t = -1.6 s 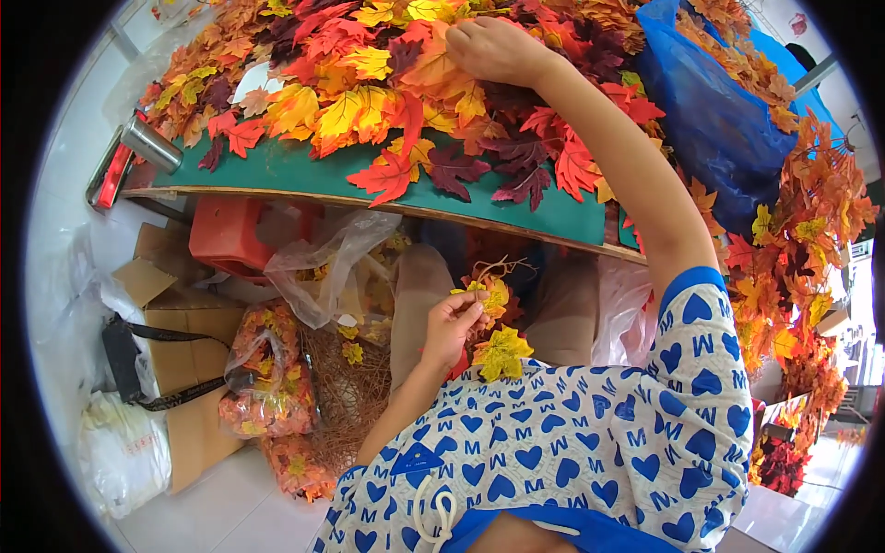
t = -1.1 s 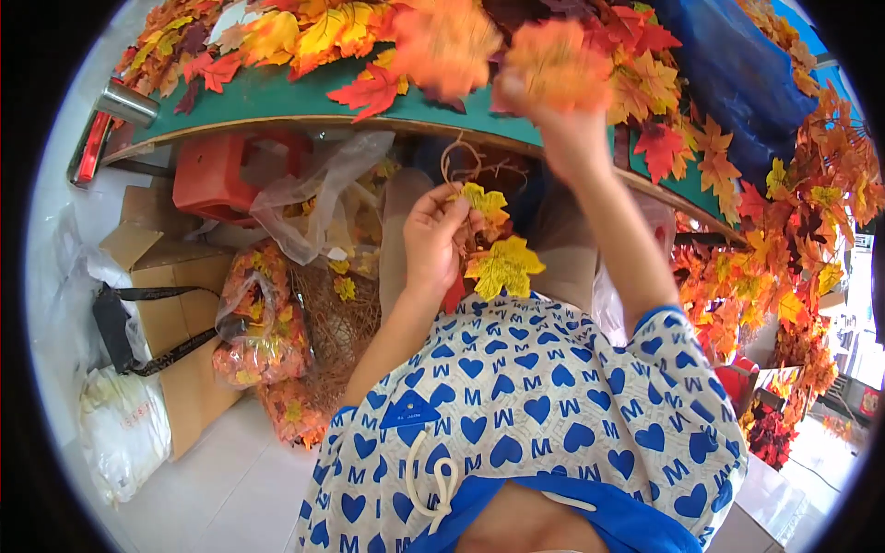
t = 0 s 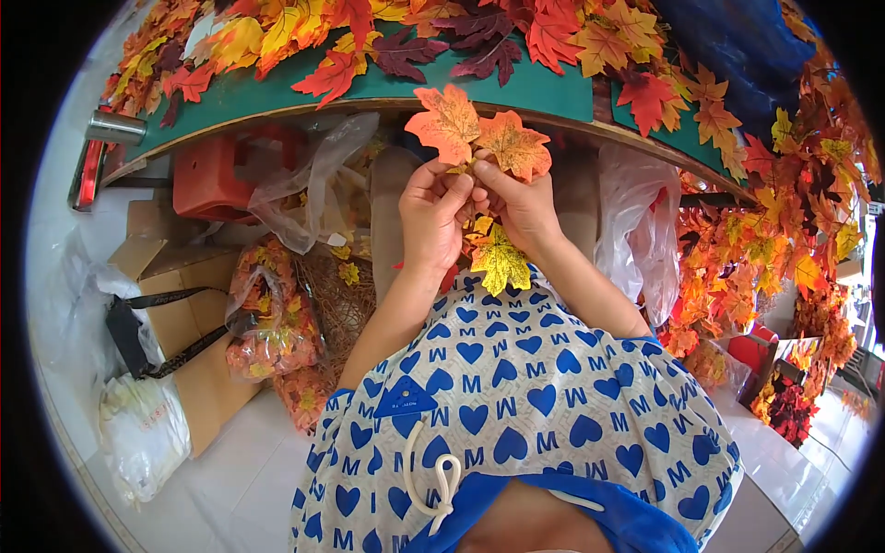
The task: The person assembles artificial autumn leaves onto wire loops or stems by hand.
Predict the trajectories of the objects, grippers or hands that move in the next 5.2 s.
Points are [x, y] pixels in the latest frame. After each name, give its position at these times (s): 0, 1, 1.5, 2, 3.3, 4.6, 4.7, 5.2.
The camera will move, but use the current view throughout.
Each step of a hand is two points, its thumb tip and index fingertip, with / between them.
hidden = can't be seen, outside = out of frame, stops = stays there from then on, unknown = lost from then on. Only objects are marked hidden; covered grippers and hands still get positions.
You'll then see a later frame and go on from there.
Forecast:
wire stem garland with autumn leaves: [487, 242] [503, 222] [480, 219] [485, 227] [493, 240] [500, 211] [499, 211] [427, 188]
speckled orange two-leaf sprig: [477, 138] [512, 200] [476, 210] [488, 193] [511, 220] hidden hidden hidden
red and purple two-leaf sprig: hidden outside outside [615, 11] [495, 138] [493, 216] [490, 213] [452, 195]
left hand: [464, 174]/[459, 162] [464, 183]/[470, 176] [448, 178]/[453, 169] [475, 180]/[467, 168] [484, 181]/[478, 162] [472, 187]/[473, 187] [468, 184]/[472, 178] [341, 153]/[348, 144]
right hand: [482, 164]/[484, 154] [495, 214]/[485, 188] [542, 22]/outside [601, 24]/[599, 14] [495, 168]/[490, 173] [743, 153]/[745, 147] [735, 151]/[737, 142] [743, 129]/[742, 123]

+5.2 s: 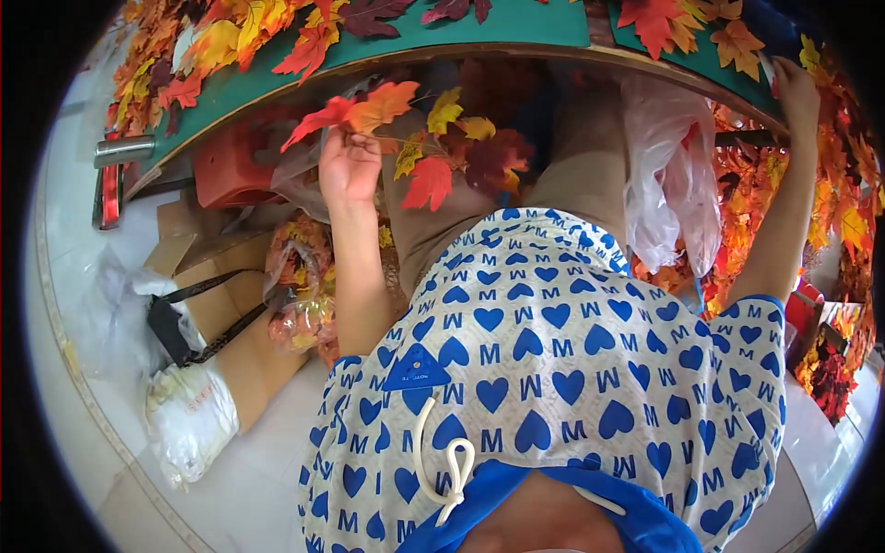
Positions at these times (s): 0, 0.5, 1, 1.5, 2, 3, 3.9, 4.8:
wire stem garland with autumn leaves: [429, 142] [434, 146] [492, 177] [489, 156] [477, 182] [474, 237] [493, 154] [490, 157]
red and purple two-leaf sprig: [443, 147] [402, 135] [433, 159] [459, 179] [480, 197] [468, 262] hidden hidden
yellow-orange two-leaf sprig: hidden hidden [510, 113] [521, 71] hidden hidden [534, 101] [516, 98]
left hand: [333, 124]/[338, 114] [369, 129]/[374, 116] [505, 142]/[490, 106] [514, 139]/[507, 129] [466, 184]/[462, 174] [457, 241]/[454, 231] [512, 154]/[503, 125] [510, 134]/[491, 98]

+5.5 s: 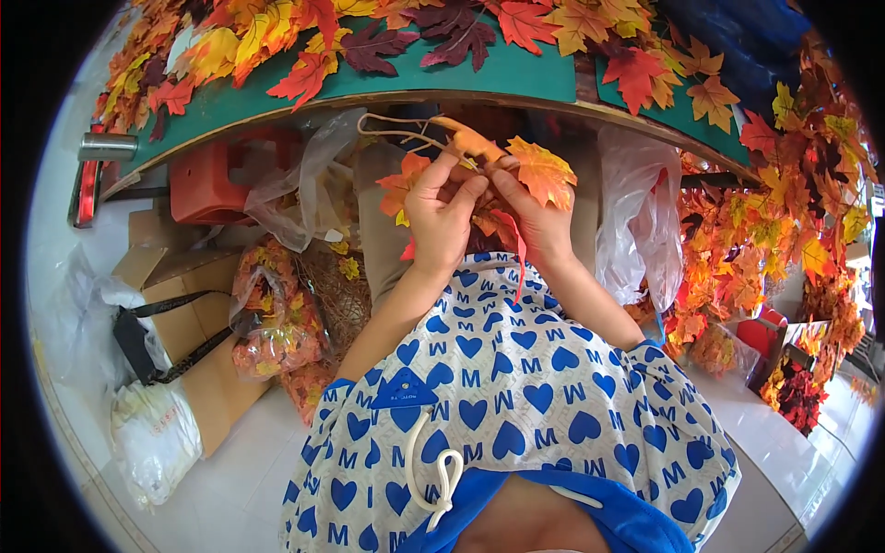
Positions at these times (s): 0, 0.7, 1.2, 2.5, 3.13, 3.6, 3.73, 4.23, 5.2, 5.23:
wire stem garland with autumn leaves: [463, 196] [445, 194] [453, 197] [468, 221] [451, 224] [451, 220] [453, 218] [453, 219] [463, 211] [466, 214]
yellow-orange two-leaf sprig: [507, 159] [477, 153] hidden hidden hidden hidden hidden hidden hidden hidden
speckled orange two-leaf sprig: hidden hidden hidden hidden outside outside outside outside [423, 129] [438, 130]
left hand: [482, 177]/[468, 139] [491, 192]/[455, 126] [447, 187]/[451, 158] [442, 202]/[452, 191] [425, 219]/[427, 212] [422, 215]/[424, 207] [425, 212]/[426, 204] [428, 206]/[429, 198] [439, 165]/[435, 150] [443, 166]/[439, 151]
right hand: [497, 176]/[501, 165] [485, 197]/[479, 180] [478, 192]/[468, 170] [569, 26]/outside outside outside outside outside [473, 127]/[468, 128] [474, 135]/[468, 134]

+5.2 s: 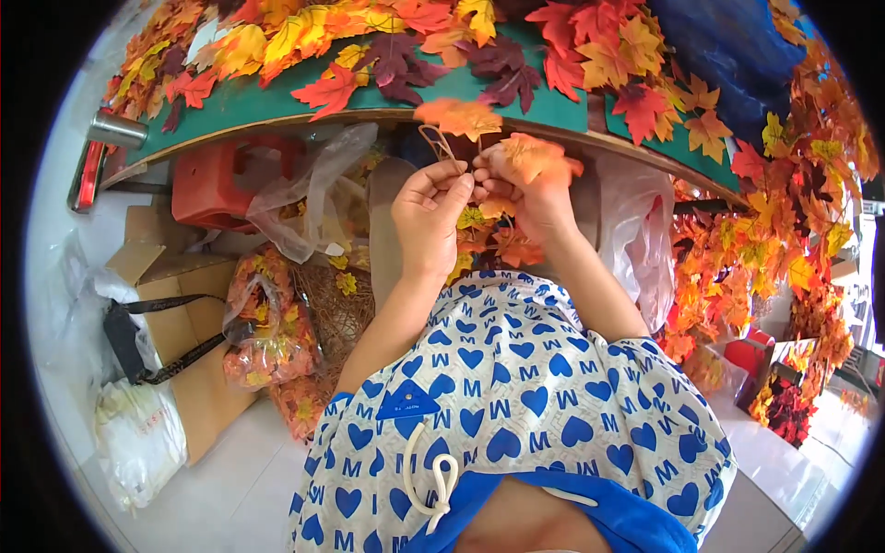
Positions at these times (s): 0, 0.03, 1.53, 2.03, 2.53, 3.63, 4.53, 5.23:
wire stem garland with autumn leaves: [484, 224] [487, 227] [494, 242] [490, 236] [490, 231] [477, 225] [465, 229] [472, 202]
speckled orange two-leaf sprig: [498, 141] [506, 144] [516, 159] [533, 151] [532, 147] [470, 176] [467, 231] [474, 192]
bright yellow two-leaf sprig: hidden hidden hidden hidden hidden hidden outside [495, 44]
left hand: [465, 180]/[461, 166] [469, 181]/[465, 167] [485, 183]/[480, 171] [487, 167]/[486, 160] [486, 160]/[481, 155] [424, 176]/[444, 155] [445, 196]/[455, 190] [466, 176]/[442, 140]
right hand: [501, 147]/[495, 147] [500, 154]/[493, 153] [504, 175]/[501, 166] [508, 167]/[506, 154] [496, 172]/[498, 154] [512, 217]/[502, 177] [509, 6]/outside [505, 67]/[497, 59]

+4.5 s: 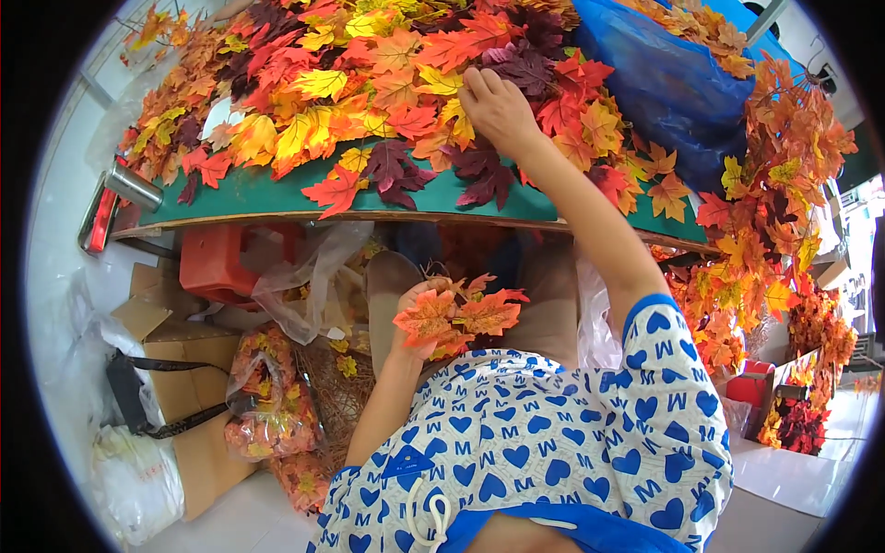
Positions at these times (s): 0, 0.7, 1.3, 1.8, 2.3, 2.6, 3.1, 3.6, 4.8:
wire stem garland with autumn leaves: [456, 315] [460, 292] [484, 311] [480, 310] [478, 312] [489, 311] [481, 306] [475, 300] [480, 314]
speckled orange two-leaf sprig: [456, 318] [467, 283] [492, 308] [489, 307] [484, 317] [498, 318] hidden hidden hidden
bright yellow two-leaf sprig: [449, 97] [470, 154] [485, 239] [480, 238] [497, 250] [492, 253] [492, 273] [458, 331] [473, 342]
tan-orange two-leaf sprig: [665, 181] [665, 181] [665, 181] [665, 181] [665, 181] [665, 181] [665, 181] [665, 181] [554, 220]
left hand: [437, 287]/[445, 281] [453, 271]/[432, 239] [481, 277]/[455, 244] [477, 276]/[452, 245] [474, 282]/[451, 237] [475, 297]/[473, 254] [461, 287]/[462, 267] [446, 288]/[452, 269] [468, 294]/[461, 269]
right hand: [482, 109]/[473, 95] [479, 174]/[473, 166] [496, 264]/[495, 252] [491, 265]/[491, 252] [492, 276]/[494, 262] [492, 281]/[495, 265] [482, 294]/[490, 262] [521, 311]/[504, 298] [551, 236]/[549, 222]

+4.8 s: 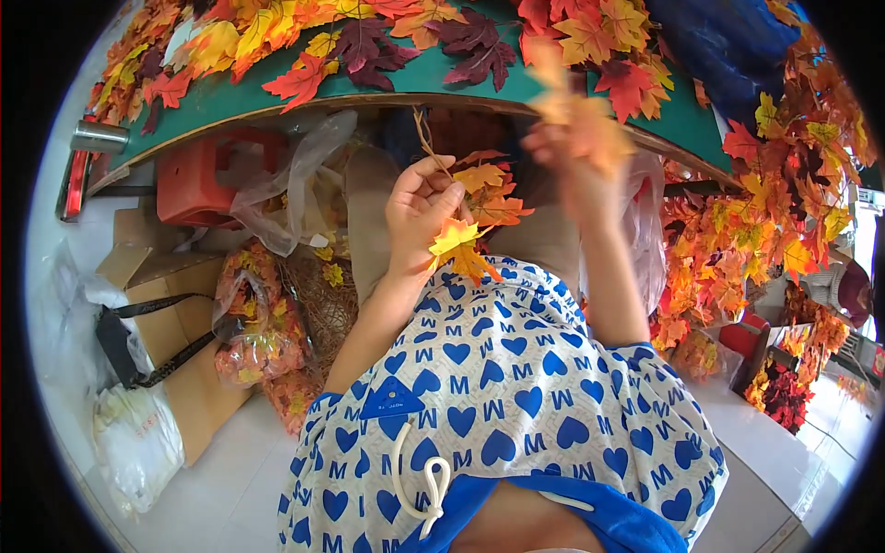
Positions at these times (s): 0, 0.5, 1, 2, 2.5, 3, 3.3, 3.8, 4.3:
wire stem garland with autumn leaves: [474, 214] [468, 226] [469, 221] [473, 209] [479, 216] [493, 222] [488, 217] [477, 220] [475, 212]
bright yellow two-leaf sprig: [463, 249] [466, 247] [469, 242] [478, 245] [479, 244] [499, 267] [493, 261] [482, 251] [473, 259]
tan-orange two-leaf sprig: [574, 108] [474, 149] [476, 149] [469, 163] [466, 157] [481, 160] [472, 167] [480, 184] [488, 203]
left hand: [460, 189]/[452, 160] [466, 189]/[456, 158] [466, 188]/[454, 148] [445, 179]/[444, 171] [467, 183]/[473, 158] [496, 274]/[490, 205] [496, 237]/[488, 202] [461, 178]/[463, 168] [428, 178]/[435, 168]
right hand: [568, 127]/[567, 111] [481, 168]/[472, 162] [477, 175]/[468, 170] [484, 168]/[475, 154] [495, 178]/[486, 143] [508, 164]/[498, 131] [504, 167]/[487, 137] [488, 198]/[479, 186] [545, 59]/[543, 39]

